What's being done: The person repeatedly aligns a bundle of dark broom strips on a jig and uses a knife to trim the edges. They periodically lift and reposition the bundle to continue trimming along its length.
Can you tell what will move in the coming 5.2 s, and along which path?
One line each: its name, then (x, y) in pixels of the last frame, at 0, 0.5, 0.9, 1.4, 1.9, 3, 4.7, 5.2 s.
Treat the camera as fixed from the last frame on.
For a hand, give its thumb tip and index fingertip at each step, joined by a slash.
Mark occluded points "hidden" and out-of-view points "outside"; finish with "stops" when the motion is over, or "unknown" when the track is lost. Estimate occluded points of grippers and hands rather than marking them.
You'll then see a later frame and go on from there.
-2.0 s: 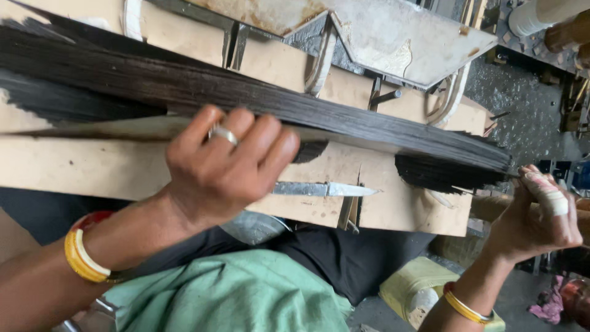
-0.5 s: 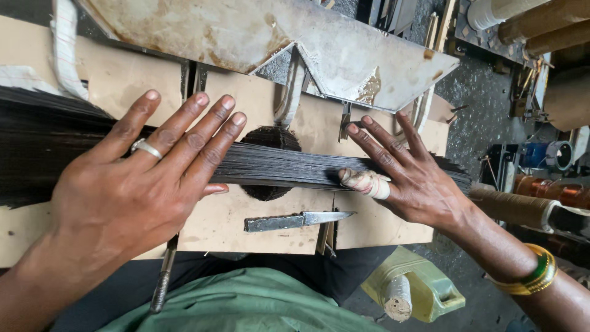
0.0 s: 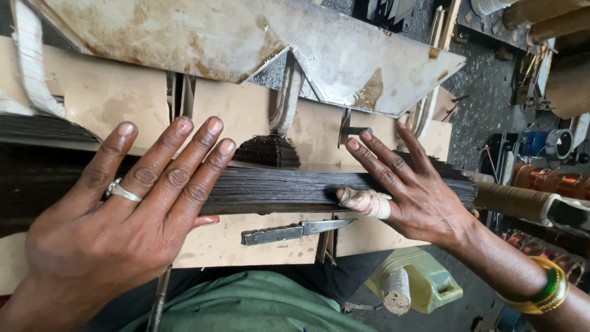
bundle of dark thin strips: (267, 191) (261, 187) (265, 162) (268, 177) (267, 181) (264, 198) (258, 192) (248, 160)
notched thin metal sheet: (290, 26) (290, 26) (290, 26) (290, 26) (290, 26) (290, 26) (290, 26) (272, 45)
left hand: (205, 227)/(215, 157) (204, 212)/(210, 140) (224, 206)/(225, 134) (206, 222)/(203, 158) (204, 220)/(204, 151) (180, 209)/(201, 176) (181, 230)/(177, 173) (247, 119)/outside
right hand: (365, 207)/(332, 196) (366, 207)/(335, 203) (363, 196)/(337, 195) (364, 200)/(328, 208) (372, 191)/(332, 200) (354, 204)/(317, 200) (330, 213)/(306, 216) (300, 104)/(321, 1)

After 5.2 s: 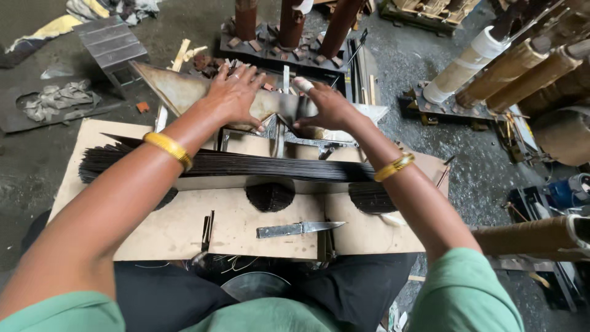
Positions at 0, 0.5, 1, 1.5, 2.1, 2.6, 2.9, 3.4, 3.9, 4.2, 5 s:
notched thin metal sheet: (275, 101) (279, 99) (293, 86) (239, 249) (207, 171) (238, 172) (247, 177) (240, 180) (239, 173) (239, 168) (257, 176)
left hand: (264, 136)/(263, 70) (271, 128)/(264, 80) (267, 110)/(272, 57) (123, 248)/(119, 236) (50, 161)/(11, 155) outside (84, 187)/(61, 183) (92, 181)/(70, 184) (87, 181)/(67, 187) (88, 174)/(60, 176) (80, 194)/(78, 190)
right hand: (294, 128)/(294, 78) (296, 126)/(297, 73) (301, 127)/(316, 51) (336, 223)/(333, 196) (304, 203)/(301, 174) (291, 193)/(283, 159) (296, 210)/(295, 174) (291, 200)/(288, 171) (297, 194)/(289, 165) (293, 188)/(286, 159) (309, 176)/(313, 157)

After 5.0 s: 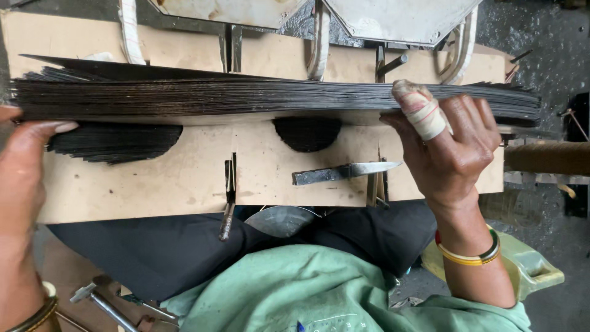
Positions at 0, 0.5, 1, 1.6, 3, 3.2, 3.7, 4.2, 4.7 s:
steel knife with dark handle: (347, 172) (347, 172) (377, 165) (430, 141) (427, 146) (409, 165) (465, 176) (425, 138) (400, 171)
bundle of dark thin strips: (300, 95) (324, 84) (332, 83) (334, 83) (326, 75) (326, 74) (330, 73) (334, 75) (330, 72)
left hand: (50, 138)/(46, 130) (306, 98)/(306, 84) (303, 80)/(313, 82) (310, 62)/(311, 72) (311, 54)/(310, 59) (308, 57)/(307, 60) (302, 62)/(306, 70) stops
right hand: (381, 113)/(400, 87) (391, 99)/(411, 78) (363, 188)/(338, 155) (434, 140)/(456, 134) (413, 136)/(419, 137) (410, 160)/(404, 160) (467, 163)/(479, 160) (425, 127)/(438, 118) (409, 166)/(409, 158)

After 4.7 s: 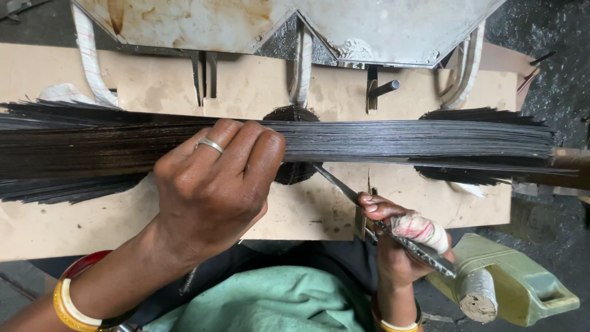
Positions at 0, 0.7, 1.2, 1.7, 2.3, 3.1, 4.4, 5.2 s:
steel knife with dark handle: (385, 224) (443, 305) (315, 213) stops
bundle of dark thin strips: (291, 140) (301, 191) (273, 209) (252, 154) (362, 177) stops
notched thin metal sheet: (298, 5) (298, 5) (298, 5) (298, 5) (298, 5) outside (269, 254) (362, 219)
left hand: (252, 142)/(256, 151) (256, 168)/(256, 169) (124, 205)/(134, 114) (157, 195)/(174, 102) (199, 171)/(180, 45) (250, 45)/outside (225, 228)/(204, 181) (269, 211)/(255, 194)
right hand: (393, 228)/(393, 220) (409, 323)/(411, 325) (362, 210)/(392, 175) (388, 150)/(351, 142) (373, 154)/(363, 85) (296, 37)/outside (334, 207)/(336, 204) outside/(587, 136)

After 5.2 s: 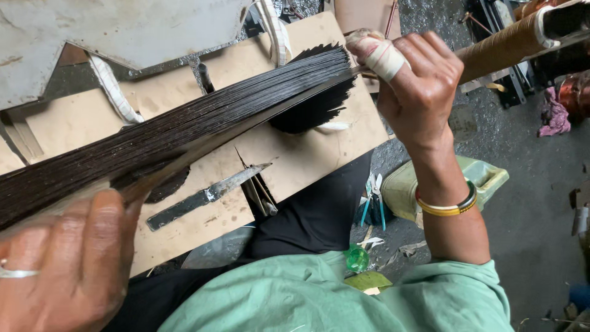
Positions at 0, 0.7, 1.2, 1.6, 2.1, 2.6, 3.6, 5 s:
bundle of dark thin strips: (161, 136) (161, 136) (161, 136) (161, 136) (136, 138) (143, 147) (161, 154) (172, 159)
notched thin metal sheet: (166, 168) (178, 156) (178, 153) (180, 144) (172, 148) (186, 155) (183, 162) hidden
left hand: (137, 207)/(113, 196) (164, 179)/(137, 175) (174, 158)/(144, 156) (168, 151)/(141, 147) (113, 153)/(108, 157) (133, 161)/(125, 170) (121, 149)/(121, 146) (106, 186)/(101, 127)
right hand: (382, 62)/(360, 45) (377, 51)/(353, 44) (394, 45)/(367, 38) (392, 54)/(382, 37) (375, 80)/(353, 66) (383, 88)/(367, 80) (357, 87)/(340, 73) (281, 148)/(232, 128)

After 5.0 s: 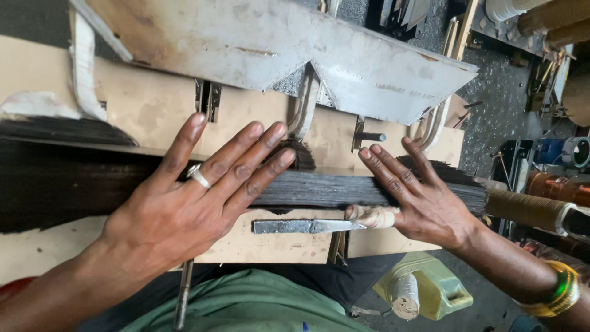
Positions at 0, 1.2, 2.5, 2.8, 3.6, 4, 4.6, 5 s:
bundle of dark thin strips: (290, 189) (262, 175) stops
notched thin metal sheet: (312, 39) (287, 42) (290, 29) (294, 23) (198, 324) (168, 274) (132, 265) (147, 270)
left hand: (241, 200)/(277, 152) (260, 95)/outside (257, 81)/outside (257, 78)/outside outside outside outside outside
right hand: (379, 219)/(353, 186) (298, 97)/(325, 19) (304, 93)/(329, 12) (309, 94)/(348, 5) (319, 218)/(325, 191) (315, 226)/(317, 202) (304, 231)/(302, 207) (301, 235)/(303, 206)

